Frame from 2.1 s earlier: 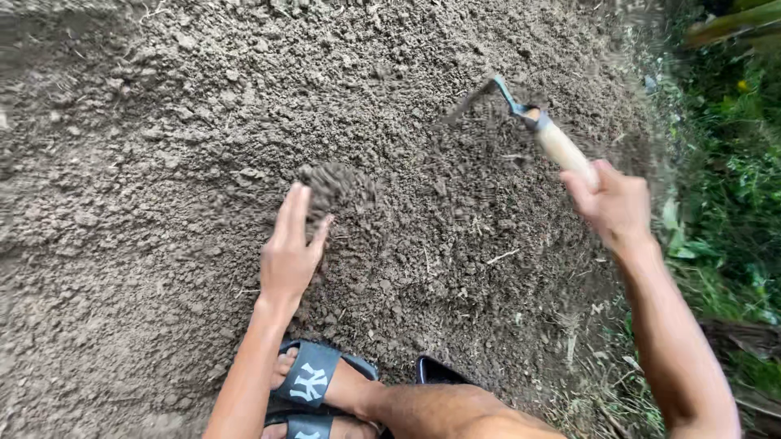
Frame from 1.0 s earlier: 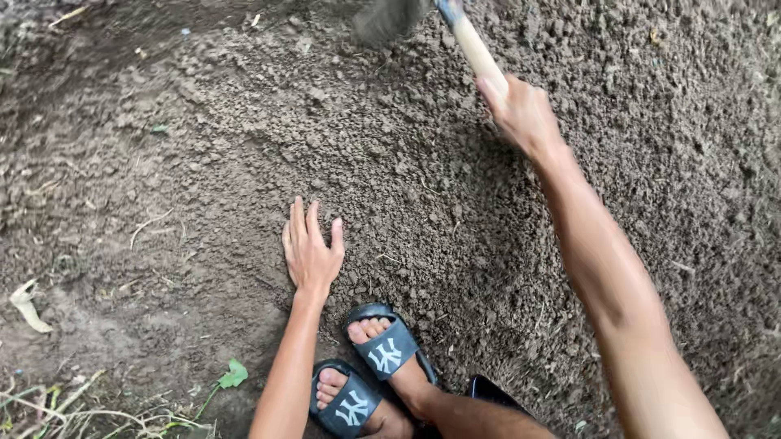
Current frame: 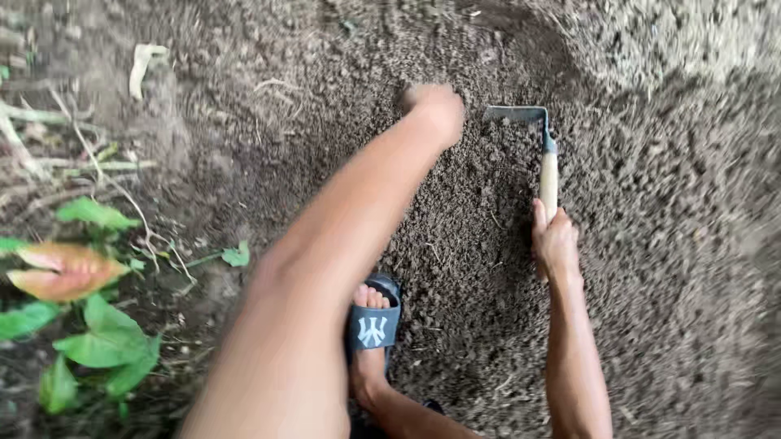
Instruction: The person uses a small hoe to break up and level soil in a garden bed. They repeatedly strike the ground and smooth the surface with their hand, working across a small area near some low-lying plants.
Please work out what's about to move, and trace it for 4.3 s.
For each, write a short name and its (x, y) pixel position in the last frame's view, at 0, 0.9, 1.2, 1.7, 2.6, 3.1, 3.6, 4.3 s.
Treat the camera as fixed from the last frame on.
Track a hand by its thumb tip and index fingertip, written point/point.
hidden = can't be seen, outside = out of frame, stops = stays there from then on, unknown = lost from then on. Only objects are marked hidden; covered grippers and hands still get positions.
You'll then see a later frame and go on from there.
small hoe with wooden handle: (549, 168) (489, 71) (513, 186) (567, 203) outside outside outside outside
left hand: (438, 141)/(430, 131) (357, 139)/(351, 130) (345, 137)/(319, 106) (443, 228)/(432, 205) (386, 231)/(380, 207) stops
right hand: (538, 203)/(545, 208) (491, 120)/(486, 134) (527, 227)/(536, 227) (589, 249)/(591, 254) (533, 76)/(518, 87) (522, 32)/(503, 45) (494, 38)/(482, 55) (445, 57)/(441, 74)

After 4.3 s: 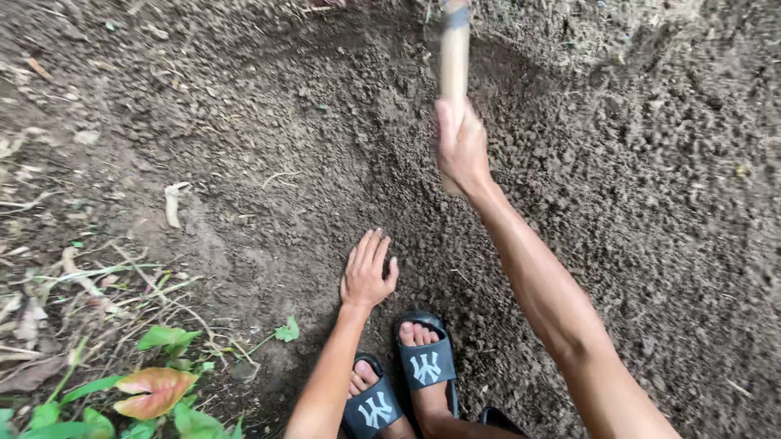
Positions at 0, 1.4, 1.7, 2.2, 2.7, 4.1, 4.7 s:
small hoe with wooden handle: (455, 49) outside (384, 52) (343, 27) (315, 36) (335, 60) (346, 63)
right hand: (441, 106)/(438, 119) (426, 67)/(415, 87) (409, 109)/(417, 132) (383, 90)/(401, 104) (358, 87)/(380, 108) (378, 101)/(388, 126) (380, 108)/(390, 145)

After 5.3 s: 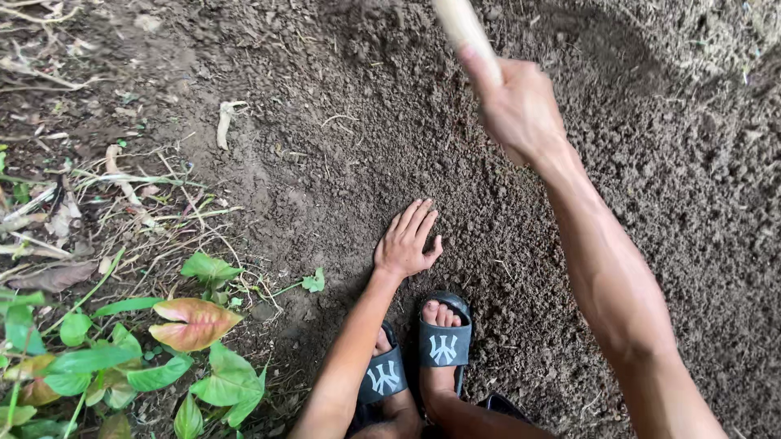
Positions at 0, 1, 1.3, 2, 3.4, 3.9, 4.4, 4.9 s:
small hoe with wooden handle: (453, 12) (436, 30) (503, 97) (527, 140) (621, 226) (634, 247) (627, 245) (629, 239)
left hand: (437, 237)/(432, 212) (436, 238)/(432, 212) (439, 240)/(434, 214) (436, 240)/(433, 215) (539, 211)/(525, 198) (495, 110)/(502, 98) (318, 94)/(326, 86) (497, 155)/(485, 120)
right hand: (478, 59)/(482, 105) (455, 85)/(462, 130) (557, 123)/(589, 135) (552, 180)/(563, 202) (626, 280)/(618, 314) (645, 303)/(642, 347) (639, 299)/(638, 343) (627, 294)/(626, 307)

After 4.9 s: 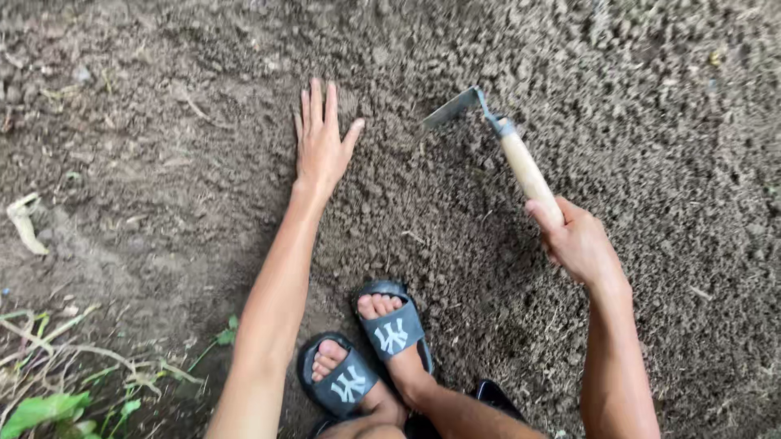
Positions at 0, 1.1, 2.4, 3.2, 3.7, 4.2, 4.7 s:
small hoe with wooden handle: (517, 151) (592, 146) (626, 198) (597, 96) (665, 114) (573, 165) (472, 133)
left hand: (360, 112)/(331, 79) (357, 153)/(346, 135) (389, 96)/(359, 62) (495, 203)/(492, 193) (489, 188)/(482, 165) (474, 176)/(456, 177) (383, 198)/(333, 170)
right hand: (529, 209)/(537, 218) (613, 191)/(634, 186) (632, 232)/(648, 225) (576, 143)/(573, 154) (653, 179)/(671, 181) (570, 218)/(582, 220) (480, 175)/(480, 183)

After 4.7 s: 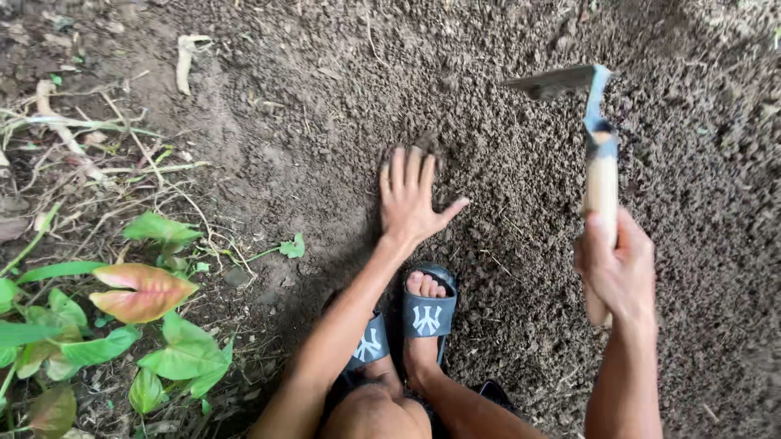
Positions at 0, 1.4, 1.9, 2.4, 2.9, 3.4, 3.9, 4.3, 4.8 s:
small hoe with wooden handle: (602, 173) (488, 204) (488, 204) (497, 202) (521, 189) (524, 111) outside (636, 236) outside
left hand: (464, 201)/(429, 157) (448, 168)/(444, 145) (331, 72)/(341, 70) (475, 125)/(476, 105) (496, 219)/(479, 188) (498, 231)/(495, 218) (576, 272)/(567, 226) (560, 235)/(550, 232) (444, 156)/(423, 128)
right hand: (593, 213)/(582, 222) (403, 282)/(412, 277) (618, 386)/(588, 378) (547, 268)/(564, 249) (547, 233)/(567, 224) (551, 148)/(545, 178) outside (655, 283)/(654, 292) (745, 174)/(700, 202)

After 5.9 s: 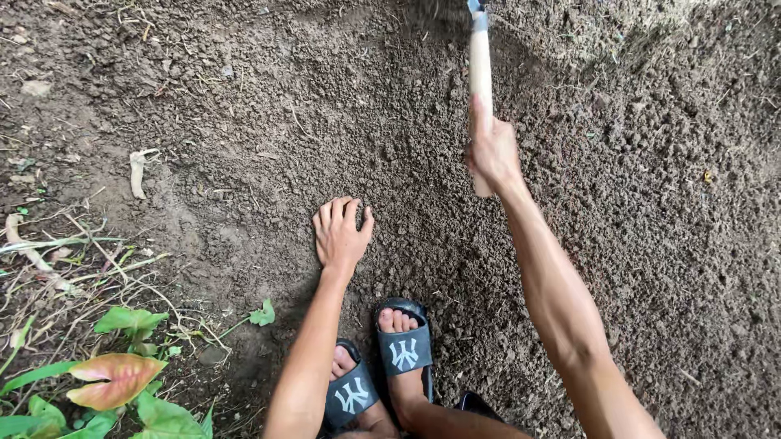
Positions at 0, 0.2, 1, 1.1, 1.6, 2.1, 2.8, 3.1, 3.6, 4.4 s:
small hoe with wooden handle: (480, 51) (548, 22) (438, 43) (451, 32) (431, 25) (416, 18) outside (385, 32) (402, 23) outside
right hand: (485, 105)/(473, 140) (527, 89)/(498, 115) (456, 93)/(451, 121) (466, 95)/(460, 129) (444, 64)/(445, 107) (437, 74)/(440, 110) (470, 41)/(442, 70) (413, 80)/(416, 118) (412, 64)/(414, 105) (465, 74)/(439, 104)

